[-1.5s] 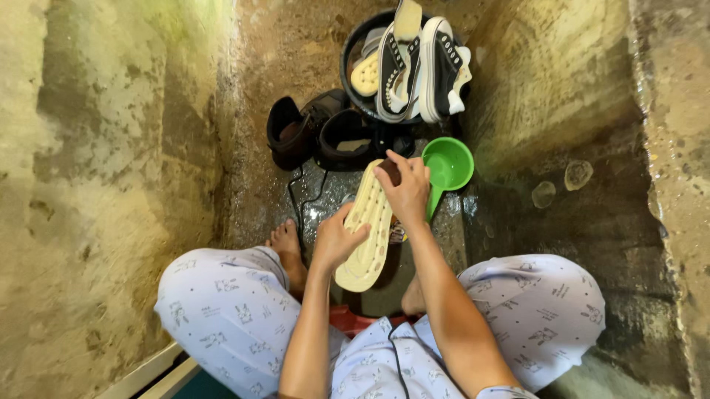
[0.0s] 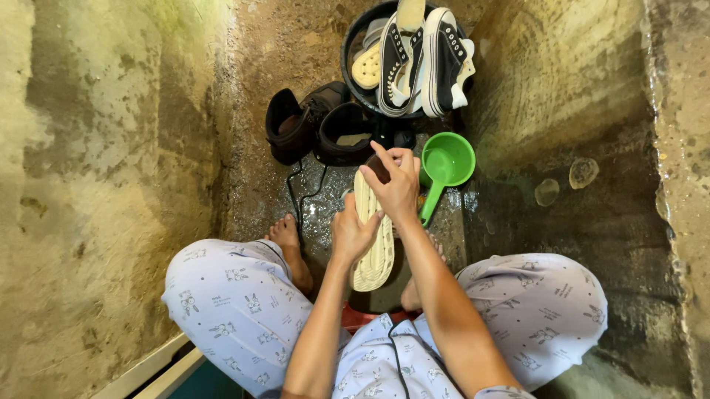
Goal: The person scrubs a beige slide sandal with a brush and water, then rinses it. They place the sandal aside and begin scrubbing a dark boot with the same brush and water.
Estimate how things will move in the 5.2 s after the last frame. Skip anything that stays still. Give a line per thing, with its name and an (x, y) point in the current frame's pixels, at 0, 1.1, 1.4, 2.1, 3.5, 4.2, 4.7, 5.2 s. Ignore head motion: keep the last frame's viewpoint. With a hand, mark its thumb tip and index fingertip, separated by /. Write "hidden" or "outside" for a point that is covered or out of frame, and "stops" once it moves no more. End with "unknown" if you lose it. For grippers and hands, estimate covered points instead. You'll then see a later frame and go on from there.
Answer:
beige slide sandal: (373, 229) (361, 225) (362, 229) (366, 226) (360, 222) (365, 209) (338, 221) (351, 223)
small dark scrub brush: (378, 168) (357, 184) (382, 168) (383, 158) (366, 180) (387, 157) (387, 165) (381, 172)
left hand: (380, 214)/(362, 197) (367, 210)/(347, 194) (371, 213)/(351, 199) (375, 215)/(356, 201) (362, 207)/(348, 195) (369, 216)/(357, 199) (357, 218)/(355, 188) (369, 223)/(375, 197)
right hand: (361, 171)/(372, 146) (364, 177)/(360, 159) (380, 165)/(379, 148) (382, 155)/(378, 144) (368, 176)/(368, 160) (371, 158)/(383, 135) (362, 164)/(376, 144) (377, 163)/(390, 150)

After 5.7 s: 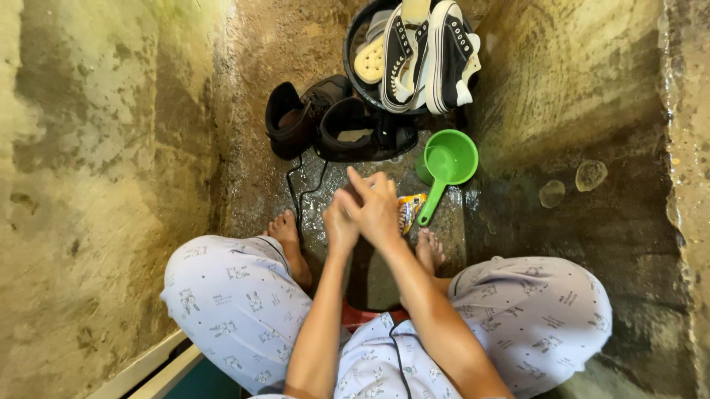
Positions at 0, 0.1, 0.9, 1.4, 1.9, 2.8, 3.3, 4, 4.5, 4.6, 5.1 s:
beige slide sandal: (358, 207) (360, 205) (355, 189) (344, 182) (337, 187) (331, 195) (337, 192) (332, 203) stops
small dark scrub brush: (376, 173) (375, 175) (373, 181) (326, 183) (307, 189) (301, 204) (311, 199) (369, 186) (362, 186) (357, 186) (335, 196)
left hand: (362, 202)/(354, 193) (367, 205)/(359, 189) (361, 192)/(351, 174) (324, 203)/(317, 188) (308, 204)/(296, 190) (306, 210)/(295, 194) (307, 220)/(296, 201) (311, 219)/(309, 206) (312, 214)/(312, 199) stops
right hand: (343, 194)/(355, 168) (358, 177)/(365, 167) (377, 166)/(371, 165) (324, 201)/(316, 181) (310, 208)/(297, 189) (310, 217)/(293, 200) (315, 214)/(301, 197) (361, 191)/(354, 171) (354, 195)/(350, 175) (352, 197)/(348, 176) (337, 207)/(330, 184)

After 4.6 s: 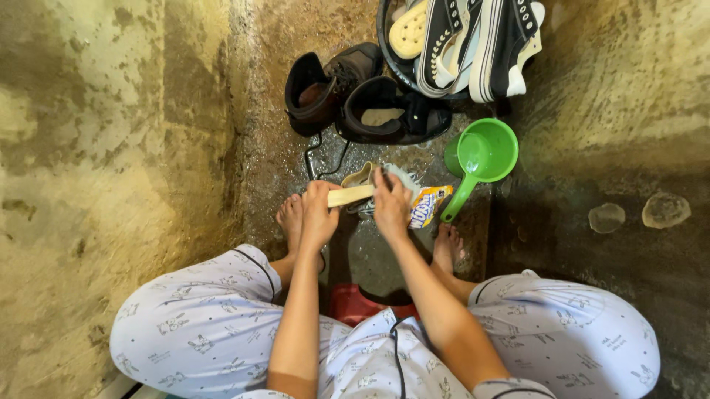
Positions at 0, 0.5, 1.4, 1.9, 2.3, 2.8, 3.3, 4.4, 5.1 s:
beige slide sandal: (354, 193) (359, 193) (353, 198) (352, 198) (344, 196) (341, 209) (375, 245) (356, 233) (355, 237)
small dark scrub brush: (385, 182) (361, 194) (374, 191) (386, 191) (368, 198) (357, 208) (366, 183) (375, 175) (358, 183)
left hand: (336, 206)/(337, 192) (339, 208)/(336, 196) (338, 211)/(336, 199) (334, 208)/(334, 195) (334, 200)/(336, 186) (352, 188)/(302, 157) (384, 229)/(336, 163) (369, 212)/(341, 161) (370, 219)/(343, 165)
right hand: (378, 194)/(376, 170) (362, 206)/(356, 181) (369, 202)/(363, 181) (376, 200)/(374, 178) (355, 211)/(365, 173) (343, 215)/(353, 174) (353, 188)/(360, 145) (359, 177)/(356, 157) (358, 177)/(352, 161)

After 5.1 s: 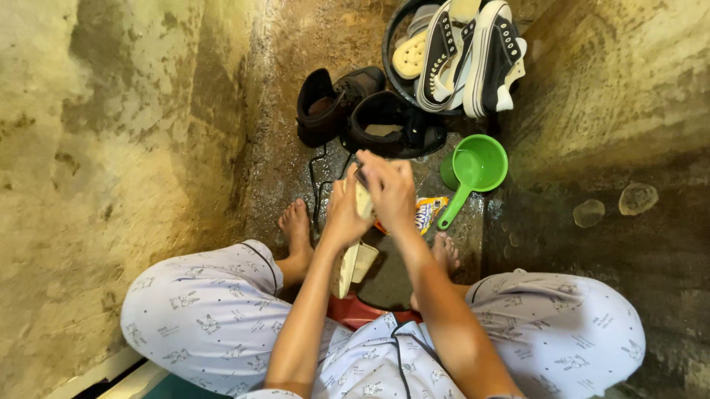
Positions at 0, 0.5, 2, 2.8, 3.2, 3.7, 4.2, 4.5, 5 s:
beige slide sandal: (357, 231) (351, 228) (357, 190) (338, 191) (333, 193) (337, 193) (336, 193) (334, 194) (340, 194)
small dark scrub brush: (364, 175) hidden (369, 177) (342, 179) (349, 173) (349, 170) (336, 177) (356, 173) (374, 174)
left hand: (372, 214)/(350, 163) (372, 201)/(366, 172) (362, 195)/(352, 169) (338, 203)/(325, 181) (333, 206)/(322, 187) (333, 204)/(324, 188) (328, 205)/(320, 191) stops
right hand: (365, 169)/(360, 155) (350, 186)/(347, 165) (372, 173)/(372, 151) (342, 185)/(332, 167) (351, 186)/(339, 168) (348, 178)/(335, 161) (339, 186)/(324, 170) (355, 185)/(339, 165) (370, 180)/(361, 162)

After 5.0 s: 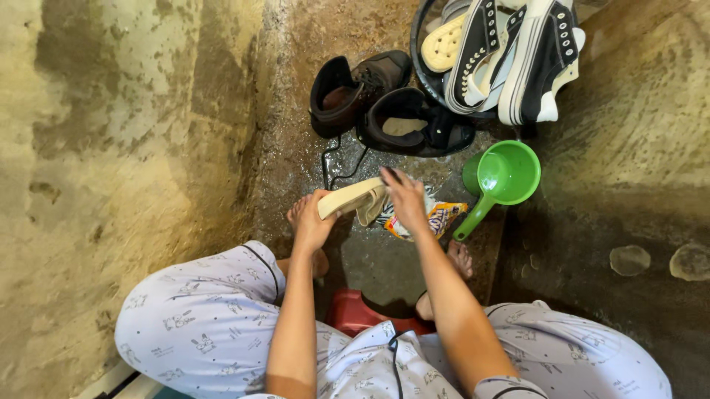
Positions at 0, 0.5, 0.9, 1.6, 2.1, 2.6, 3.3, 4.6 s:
beige slide sandal: (354, 198) (353, 202) (355, 206) (367, 213) (397, 214) (368, 197) (370, 219) (387, 241)
small dark scrub brush: (392, 178) (385, 178) (376, 186) (381, 182) (454, 175) (387, 203) (387, 199) (419, 179)
left hand: (339, 212)/(329, 195) (340, 218)/(331, 198) (347, 223)/(339, 202) (361, 234)/(355, 208) (374, 252)/(387, 225) (380, 217)/(353, 169) (382, 222)/(373, 194) (404, 253)/(392, 197)
right hand: (388, 184)/(379, 165) (381, 189)/(373, 168) (368, 195)/(363, 177) (383, 197)/(370, 176) (427, 186)/(457, 155) (373, 212)/(383, 177) (381, 207)/(381, 188) (423, 167)/(420, 150)

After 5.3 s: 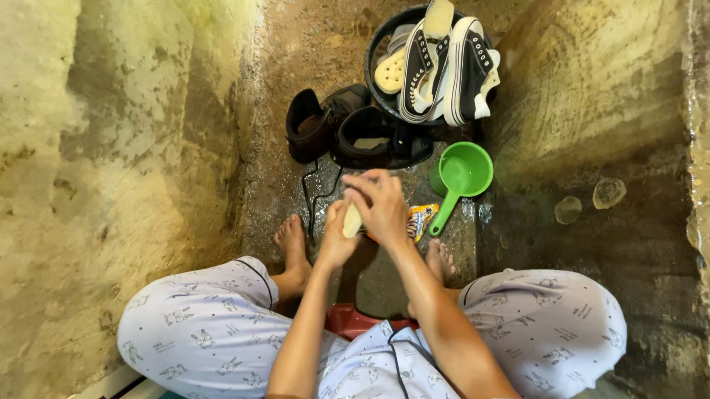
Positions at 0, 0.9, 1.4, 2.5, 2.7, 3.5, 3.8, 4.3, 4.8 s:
beige slide sandal: (354, 218) (366, 208) (342, 218) (343, 220) (337, 209) (346, 219) (343, 206) (336, 214) (339, 215)
small dark scrub brush: (356, 193) (372, 177) (334, 199) (340, 192) (362, 194) (364, 196) (373, 182) (343, 197) (337, 205)
left hand: (358, 234)/(350, 193) (365, 227)/(369, 186) (341, 207)/(338, 196) (334, 214)/(330, 203) (319, 202)/(313, 190) (314, 193)/(308, 182) (317, 198)/(318, 188) (306, 201)/(328, 196) (316, 196)/(335, 191)
right hand: (350, 189)/(347, 176) (376, 171)/(368, 167) (341, 190)/(334, 182) (343, 189)/(336, 182) (361, 184)/(354, 178) (350, 215)/(355, 177) (353, 195)/(368, 163) (338, 201)/(339, 181) (331, 206)/(335, 190)

